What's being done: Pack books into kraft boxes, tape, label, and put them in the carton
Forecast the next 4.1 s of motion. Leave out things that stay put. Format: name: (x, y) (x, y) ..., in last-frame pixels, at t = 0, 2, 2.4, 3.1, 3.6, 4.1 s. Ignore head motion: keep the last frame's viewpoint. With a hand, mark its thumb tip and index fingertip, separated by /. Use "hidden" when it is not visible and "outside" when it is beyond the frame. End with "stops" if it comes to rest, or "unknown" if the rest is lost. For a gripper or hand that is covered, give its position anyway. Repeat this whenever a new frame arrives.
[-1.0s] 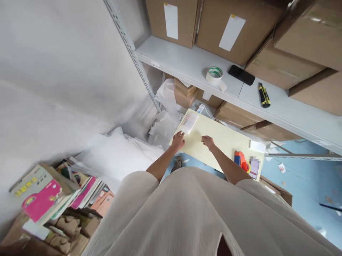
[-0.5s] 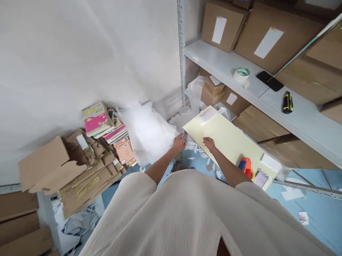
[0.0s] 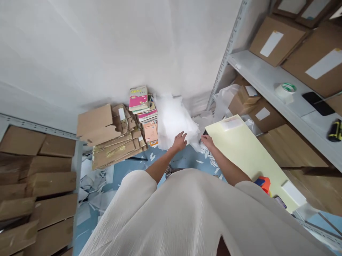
small kraft box: (97, 124) (125, 124) (116, 116) (149, 85) (205, 110) (228, 141)
right hand: (201, 137)/(201, 137) (117, 124)/(118, 122) (105, 117)/(110, 114) (141, 91)/(148, 90) (213, 118)/(217, 120) (246, 157)/(248, 157)

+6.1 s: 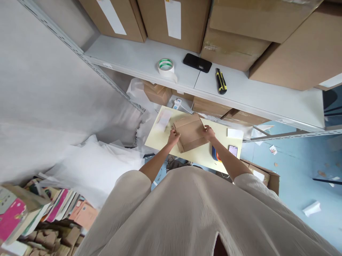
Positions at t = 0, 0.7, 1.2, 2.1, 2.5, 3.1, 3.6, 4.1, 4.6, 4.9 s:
left hand: (180, 134)/(176, 131) (179, 130)/(178, 124) unknown
right hand: (202, 131)/(203, 127) (196, 133)/(200, 131) (210, 130)/(206, 128) (201, 137)/(203, 130) (200, 136)/(209, 129) (200, 137)/(201, 133) (202, 137)/(203, 132) (202, 137)/(203, 132) (213, 154)/(215, 153) (213, 153)/(213, 152)

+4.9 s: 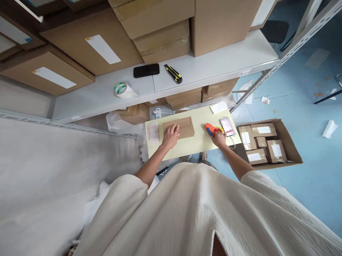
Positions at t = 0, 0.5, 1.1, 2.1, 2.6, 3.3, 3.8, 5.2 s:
orange and blue tape dispenser: (213, 131) (205, 121) (180, 119) (182, 122) (174, 124) (178, 122) (177, 124) (176, 124)
left hand: (179, 133)/(180, 126) (179, 134)/(180, 126) (179, 134)/(180, 127) (171, 119)/(162, 116) (162, 123)/(152, 122) (155, 129)/(147, 129) (158, 131)/(151, 131) (175, 135)/(170, 117)
right hand: (210, 134)/(211, 134) (213, 122)/(211, 122) (183, 125)/(189, 118) (188, 128)/(189, 120) (184, 129)/(183, 121) (188, 129)/(188, 119) stops

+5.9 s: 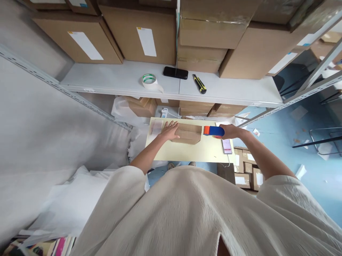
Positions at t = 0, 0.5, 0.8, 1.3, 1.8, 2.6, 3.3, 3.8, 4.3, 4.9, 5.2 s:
orange and blue tape dispenser: (214, 131) (212, 136) (202, 136) (200, 134) (208, 138) (214, 141) stops
left hand: (179, 137)/(180, 124) (179, 137)/(179, 124) (179, 138)/(178, 124) (178, 138)/(178, 124) (178, 138)/(178, 124) (179, 139)/(176, 122) (179, 146)/(176, 135) (180, 138)/(175, 130) (175, 128)/(172, 126) (171, 133)/(172, 135) (161, 133)/(160, 131)
right hand: (218, 140)/(220, 133) (223, 143)/(221, 136) (214, 141)/(211, 134) (211, 140)/(208, 133) (212, 138)/(215, 140) (205, 134)/(204, 132) (196, 141)/(201, 136) unknown

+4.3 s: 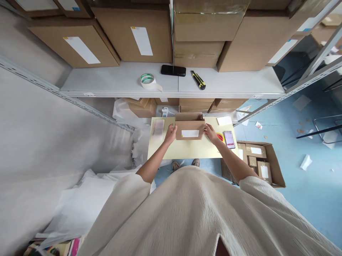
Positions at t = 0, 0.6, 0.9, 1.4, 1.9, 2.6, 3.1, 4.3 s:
book wrapped in white foam: (158, 128) (158, 128) (158, 126) (159, 129) (160, 129) (164, 114) (190, 128) (188, 132)
left hand: (176, 126)/(173, 124) (173, 131)/(174, 133) (163, 132)/(162, 130) (156, 132)/(153, 131) (158, 133)/(155, 131) (162, 120)/(158, 119) (182, 129)/(183, 127) (181, 138)/(183, 135)
right hand: (203, 125)/(202, 124) (204, 129)/(205, 125) (198, 135)/(201, 121) (198, 136)/(202, 121) (199, 135)/(202, 121) (199, 136)/(201, 121) (198, 136)/(200, 122) (200, 136)/(199, 132)

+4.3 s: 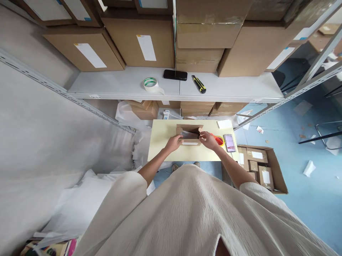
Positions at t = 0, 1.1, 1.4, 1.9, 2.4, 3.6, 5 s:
orange and blue tape dispenser: (217, 140) (217, 140) (217, 140) (213, 139) (212, 140) hidden (197, 131)
left hand: (181, 140)/(183, 138) (179, 137)/(185, 131) (181, 141)/(186, 135) (185, 142)/(187, 135) (185, 142)/(187, 135) (186, 142)/(188, 136) (185, 130)/(180, 125)
right hand: (200, 139)/(199, 135) (199, 137)/(199, 131) (199, 138)/(198, 136) (213, 141)/(213, 138) (213, 144)/(212, 140) unknown

